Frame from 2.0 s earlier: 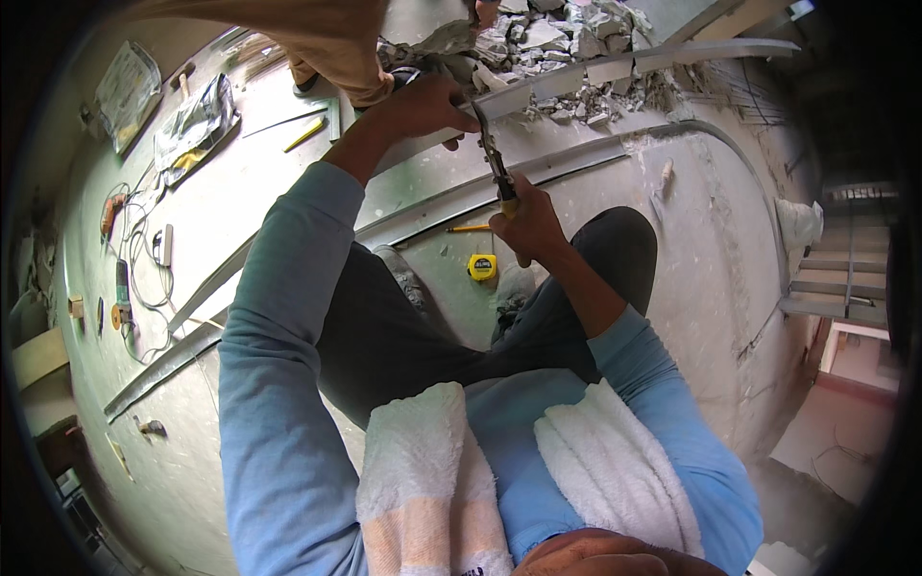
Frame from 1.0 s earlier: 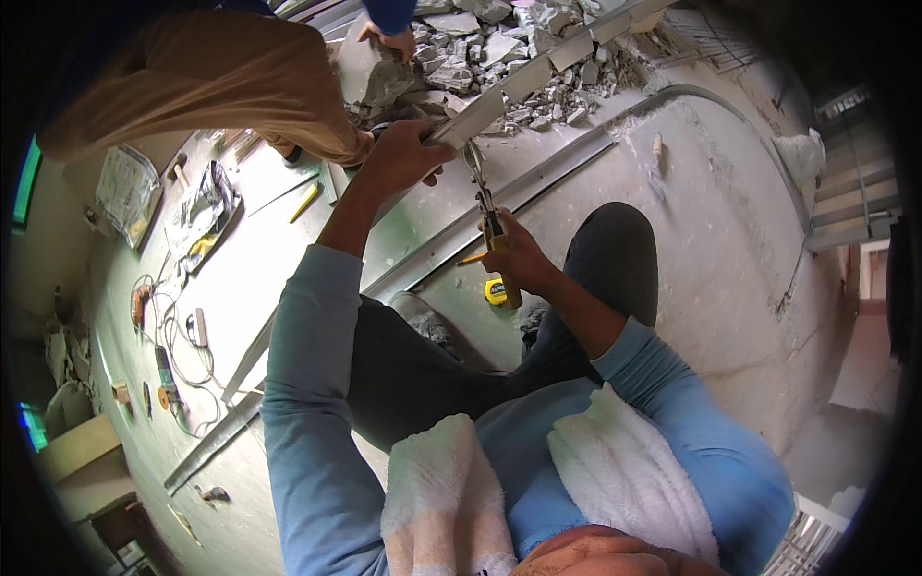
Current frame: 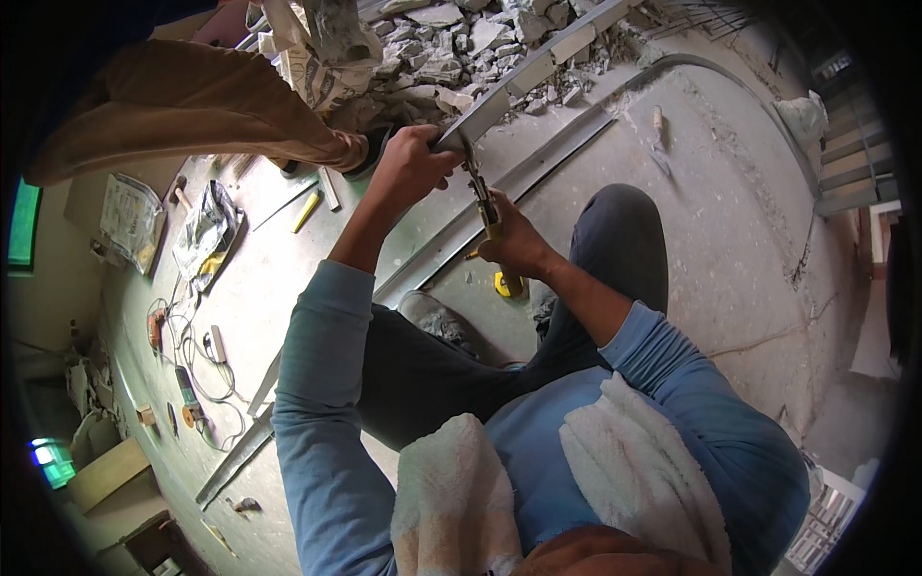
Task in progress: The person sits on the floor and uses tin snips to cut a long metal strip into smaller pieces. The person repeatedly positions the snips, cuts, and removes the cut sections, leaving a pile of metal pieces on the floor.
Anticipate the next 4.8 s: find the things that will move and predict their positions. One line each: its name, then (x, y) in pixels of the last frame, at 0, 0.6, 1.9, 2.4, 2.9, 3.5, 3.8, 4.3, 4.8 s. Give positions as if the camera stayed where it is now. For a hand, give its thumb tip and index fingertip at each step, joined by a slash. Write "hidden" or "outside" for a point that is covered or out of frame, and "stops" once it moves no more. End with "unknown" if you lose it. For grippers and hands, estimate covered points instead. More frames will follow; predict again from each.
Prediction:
long notched metal strip: (426, 156) (426, 156) (396, 164) (403, 171) (407, 172) (408, 173) (401, 170) (394, 172) (393, 156)
left hand: (461, 155)/(449, 159) (459, 156)/(453, 155) (416, 170)/(413, 153) (430, 169)/(421, 153) (434, 169)/(422, 152) (434, 172)/(424, 152) (431, 168)/(421, 149) (424, 166)/(419, 170) (429, 153)/(424, 152)
right hand: (479, 248)/(482, 195) (485, 244)/(486, 213) (491, 247)/(486, 201) (487, 241)/(485, 199) (488, 239)/(490, 197) (492, 240)/(493, 207) (488, 240)/(494, 216) (480, 239)/(483, 211) (476, 256)/(472, 216)

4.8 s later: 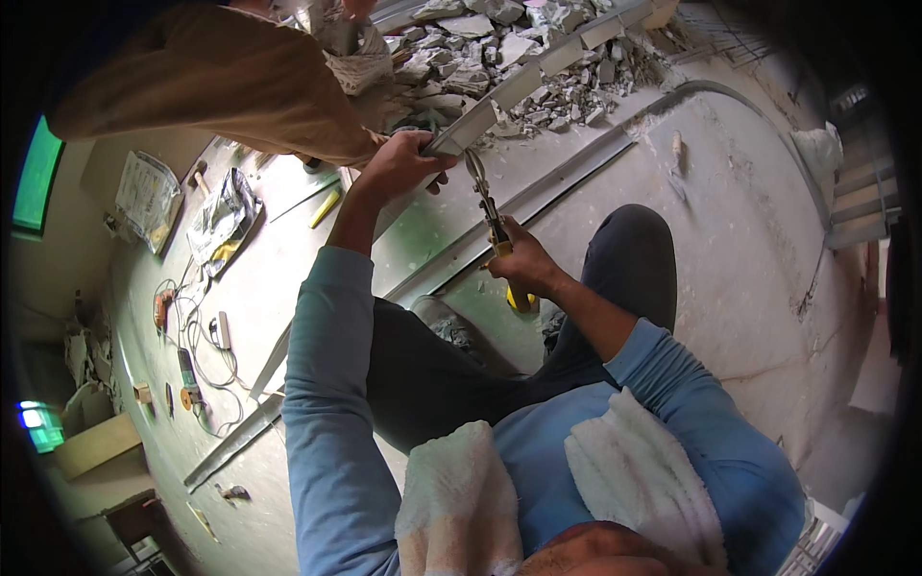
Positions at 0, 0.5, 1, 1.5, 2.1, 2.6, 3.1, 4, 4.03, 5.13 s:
yellow-handled tin snips: (494, 223) (499, 222) (499, 220) (505, 218) (507, 213) (505, 210) (515, 222) stops
long notched metal strip: (421, 160) (442, 155) (450, 159) (455, 158) (458, 154) (439, 158) (426, 163) (440, 184) (440, 185) (445, 180)
left hand: (456, 161)/(450, 159) (480, 159)/(470, 159) (484, 163)/(476, 165) (488, 165)/(481, 167) (490, 160)/(483, 158) (457, 170)/(451, 172) (445, 169)/(442, 161) (463, 193)/(448, 174) (464, 193)/(448, 174) (468, 188)/(459, 178)
right hand: (493, 265)/(492, 226) (491, 259)/(496, 221) (491, 257)/(499, 214) (499, 253)/(503, 209) (497, 247)/(506, 220) (497, 240)/(496, 224) (521, 261)/(516, 216) (523, 264)/(515, 219) (524, 264)/(516, 219) (521, 257)/(520, 224)

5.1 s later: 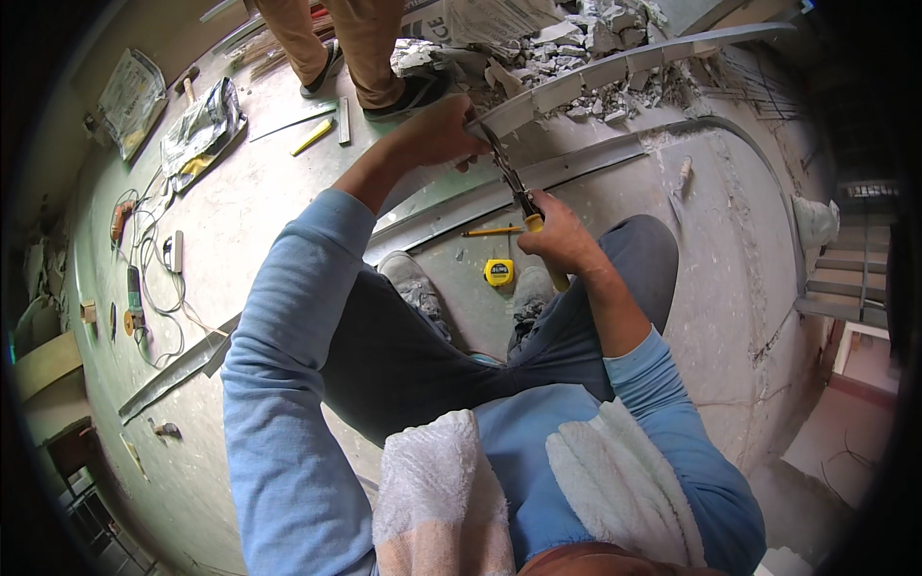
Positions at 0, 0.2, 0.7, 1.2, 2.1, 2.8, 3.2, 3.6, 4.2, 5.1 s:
yellow-handled tin snips: (524, 200) (522, 200) (521, 204) (509, 205) (483, 227) (487, 217) (488, 215) (487, 210) (508, 196) (502, 193)
long notched metal strip: (464, 134) (465, 131) (468, 131) (454, 133) (455, 139) (460, 138) (461, 136) (459, 133) (460, 122) (448, 99)
left hand: (487, 149)/(478, 136) (486, 148)/(478, 135) (486, 151)/(479, 134) (464, 146)/(442, 148) (477, 155)/(459, 159) (483, 153)/(465, 156) (481, 150)/(467, 155) (481, 146)/(466, 154) (449, 135)/(447, 135) (425, 113)/(406, 128)
right hand: (521, 236)/(527, 201) (520, 235)/(525, 204) (516, 240)/(523, 218) (506, 248)/(504, 213) (464, 261)/(476, 221) (470, 254)/(480, 214) (474, 251)/(484, 223) (474, 245)/(485, 224) (491, 237)/(489, 193) (498, 231)/(499, 200)

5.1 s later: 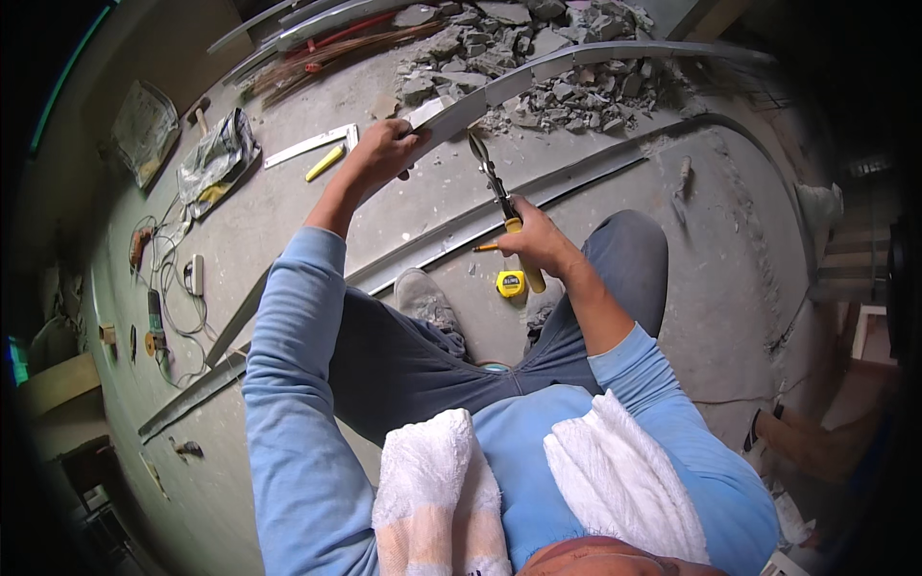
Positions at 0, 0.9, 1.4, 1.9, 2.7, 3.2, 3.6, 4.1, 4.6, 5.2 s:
yellow-handled tin snips: (506, 206) (489, 209) (488, 209) (488, 212) (480, 229) (543, 199) (551, 129) (477, 290) (488, 281) (481, 312)
long notched metal strip: (449, 121) (449, 140) (446, 144) (444, 142) (449, 137) (380, 199) (410, 189) (451, 223) (450, 230) (458, 247)
left hand: (429, 135)/(413, 151) (459, 154)/(422, 162) (462, 155)/(422, 163) (460, 154)/(420, 164) (450, 148)/(426, 157) (373, 214)/(358, 214) (411, 198)/(399, 210) (454, 230)/(448, 239) (455, 243)/(443, 246) (463, 253)/(444, 263)
right hand: (504, 242)/(504, 213) (484, 244)/(491, 219) (485, 243)/(491, 221) (483, 242)/(492, 226) (464, 249)/(461, 251) (549, 182)/(540, 181) (551, 116)/(547, 117) (468, 309)/(481, 284) (478, 296)/(483, 281) (470, 329)/(487, 311)

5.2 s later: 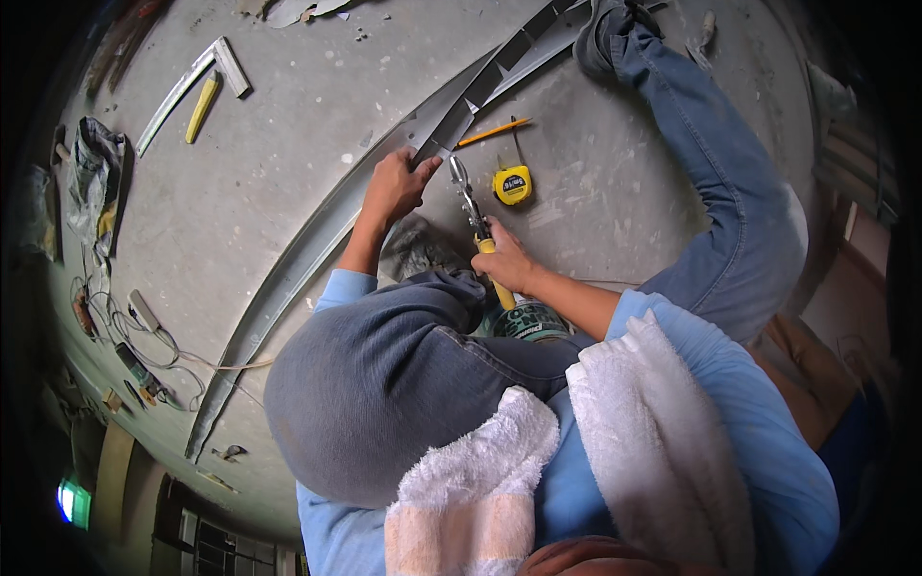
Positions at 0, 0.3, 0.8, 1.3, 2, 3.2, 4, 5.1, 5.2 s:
yellow-handled tin snips: (480, 229) (473, 222) (474, 211) (477, 209) (478, 206) (481, 222) stops
long notched metal strip: (428, 150) (427, 154) (427, 154) (425, 156) (424, 153) (418, 171) stops
left hand: (438, 159)/(414, 176) (440, 160)/(422, 171) (442, 161)/(418, 174) (444, 161)/(419, 174) (445, 157)/(423, 176) (424, 187)/(406, 189) stops
right hand: (474, 262)/(485, 221) (469, 253)/(479, 210) (470, 242)/(481, 196) (476, 241)/(480, 195) (475, 235)/(480, 207) (485, 250)/(484, 209) (484, 245)/(484, 204) (484, 249)/(485, 216) (483, 246)/(484, 214)

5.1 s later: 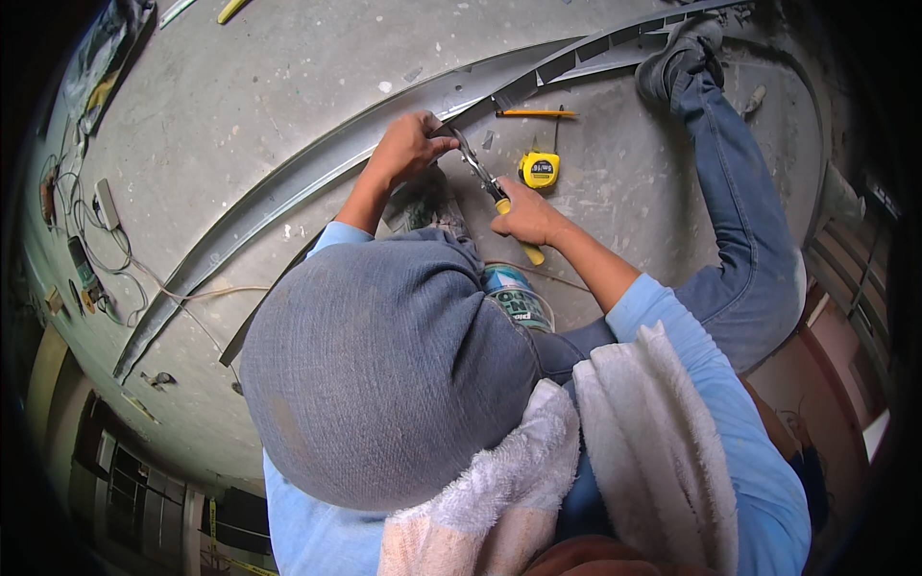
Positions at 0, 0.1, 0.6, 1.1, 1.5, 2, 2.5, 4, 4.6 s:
yellow-handled tin snips: (494, 192) (496, 191) (492, 193) (483, 216) (484, 223) (482, 212) (483, 207) (641, 61) (664, 69)
long notched metal strip: (451, 125) (452, 125) (453, 127) (461, 131) (462, 138) (462, 139) (463, 138) (468, 124) (474, 140)
left hand: (458, 145)/(435, 137) (457, 145)/(434, 135) (457, 147)/(435, 135) (457, 152)/(451, 141) (463, 153)/(455, 144) (465, 154)/(456, 144) (466, 156)/(451, 139) (437, 145)/(428, 152) (395, 191)/(380, 195)
right hand: (493, 223)/(500, 191) (493, 220)/(500, 189) (490, 218)/(498, 184) (476, 247)/(490, 207) (475, 254)/(489, 216) (473, 244)/(486, 211) (475, 238)/(486, 207) (634, 37)/(637, 49) (659, 53)/(658, 61)

